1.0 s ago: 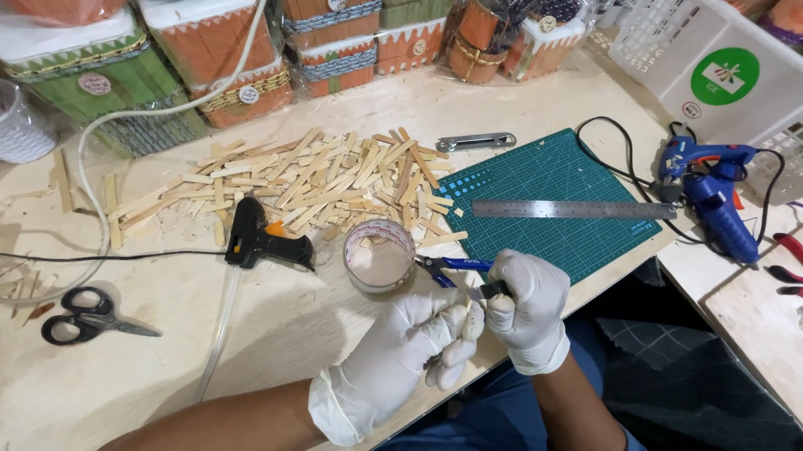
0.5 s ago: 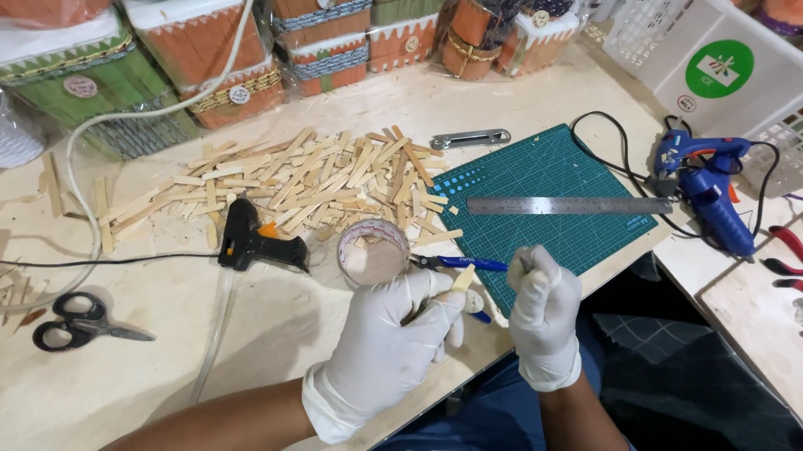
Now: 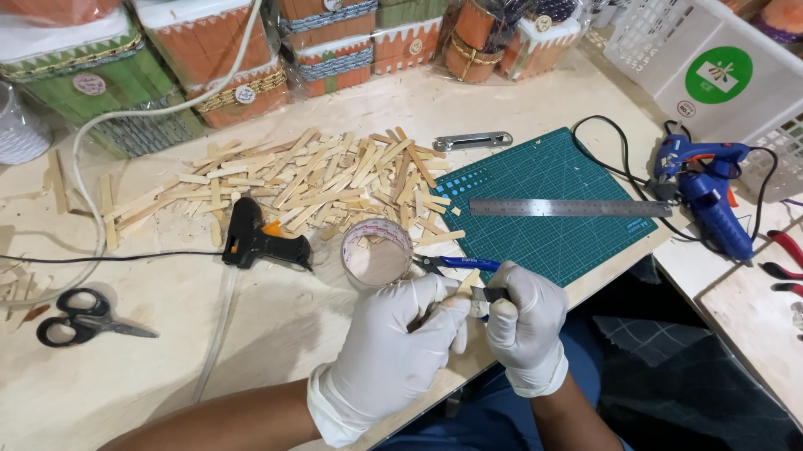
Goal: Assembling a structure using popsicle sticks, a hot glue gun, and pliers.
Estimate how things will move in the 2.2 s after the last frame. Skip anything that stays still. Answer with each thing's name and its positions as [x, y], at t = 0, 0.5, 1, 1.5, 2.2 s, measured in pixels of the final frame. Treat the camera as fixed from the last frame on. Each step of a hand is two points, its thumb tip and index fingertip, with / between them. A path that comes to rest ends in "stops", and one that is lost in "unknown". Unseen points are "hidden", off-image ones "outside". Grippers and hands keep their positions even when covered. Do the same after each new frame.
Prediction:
black utility knife: [498, 294] [501, 251] [543, 258] [551, 270] [506, 288]
wooden popsicle stick: [465, 288] [484, 325] [470, 296] [473, 301] [469, 289]
left hand: [460, 300]/[459, 335] [481, 334]/[495, 366] [459, 307]/[445, 337] [464, 290]/[471, 322] [475, 300]/[482, 308]
right hand: [504, 306]/[497, 303] [519, 252]/[513, 263] [535, 269]/[497, 280] [493, 279]/[494, 272] [525, 294]/[492, 290]

